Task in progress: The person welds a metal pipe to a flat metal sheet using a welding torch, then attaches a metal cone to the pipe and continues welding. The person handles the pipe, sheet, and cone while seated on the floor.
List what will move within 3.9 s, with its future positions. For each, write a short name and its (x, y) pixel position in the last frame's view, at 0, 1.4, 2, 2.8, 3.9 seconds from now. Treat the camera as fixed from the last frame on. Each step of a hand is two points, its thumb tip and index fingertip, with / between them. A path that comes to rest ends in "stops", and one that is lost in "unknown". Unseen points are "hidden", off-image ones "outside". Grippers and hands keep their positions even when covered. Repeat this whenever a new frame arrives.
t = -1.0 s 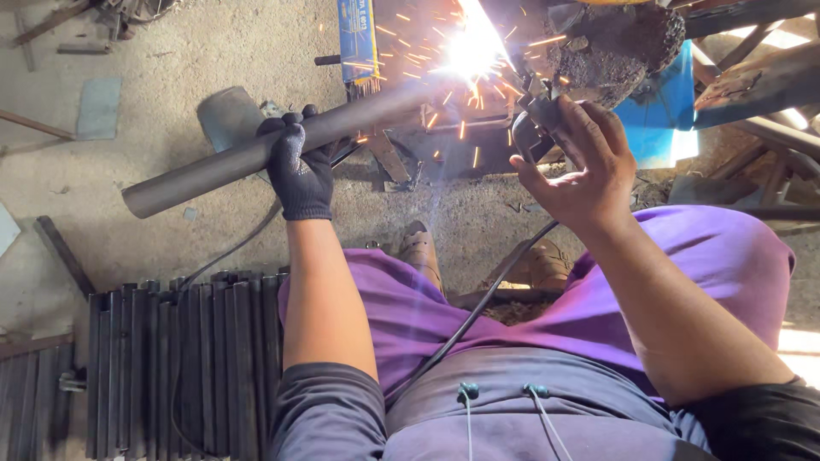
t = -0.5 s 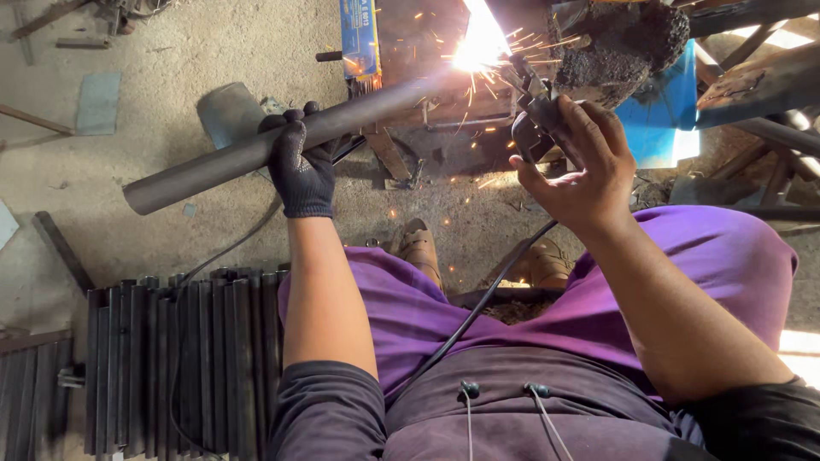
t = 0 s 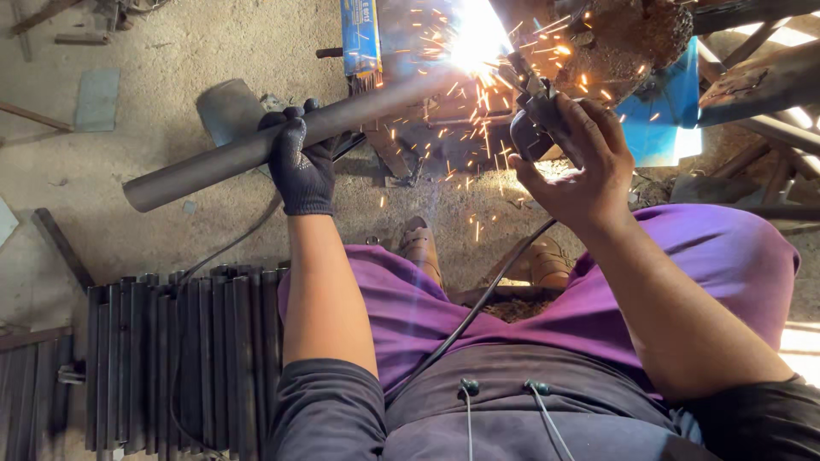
dark metal pipe: (300, 132) (306, 131) (305, 133) (576, 205) (637, 178)
black welding electrode holder: (539, 113) (542, 115) (540, 116) (691, 78) (574, 89)
flat metal sheet: (488, 17) (494, 27) (494, 29) outside outside
left hand: (298, 127)/(277, 118) (298, 121)/(281, 122) (299, 122)/(277, 117) (582, 201)/(593, 191) (708, 191)/(733, 178)
right hand: (515, 158)/(561, 96) (519, 160)/(564, 101) (513, 160)/(560, 102) (636, 134)/(718, 49) (551, 154)/(592, 66)

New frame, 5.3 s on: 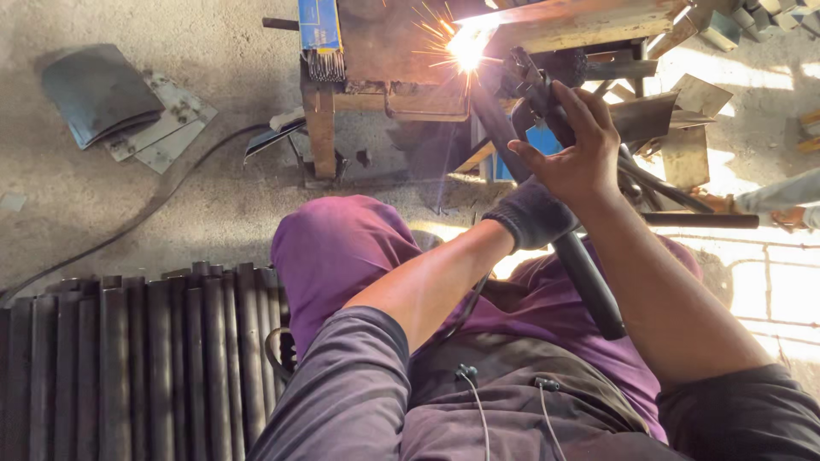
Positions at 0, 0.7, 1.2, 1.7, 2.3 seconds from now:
black welding electrode holder: (539, 100) (547, 96) (546, 102) (545, 103) (599, 101)
flat metal sheet: (574, 24) (573, 27) (577, 28) (575, 27) (543, 27)
left hand: (575, 205)/(589, 203) (581, 215)/(582, 215) (586, 210)/(592, 198) (586, 206)/(594, 194) (564, 224)/(559, 227)
right hand: (510, 145)/(560, 83) (517, 144)/(564, 83) (516, 145)/(554, 89) (516, 148)/(565, 87) (562, 146)/(618, 90)

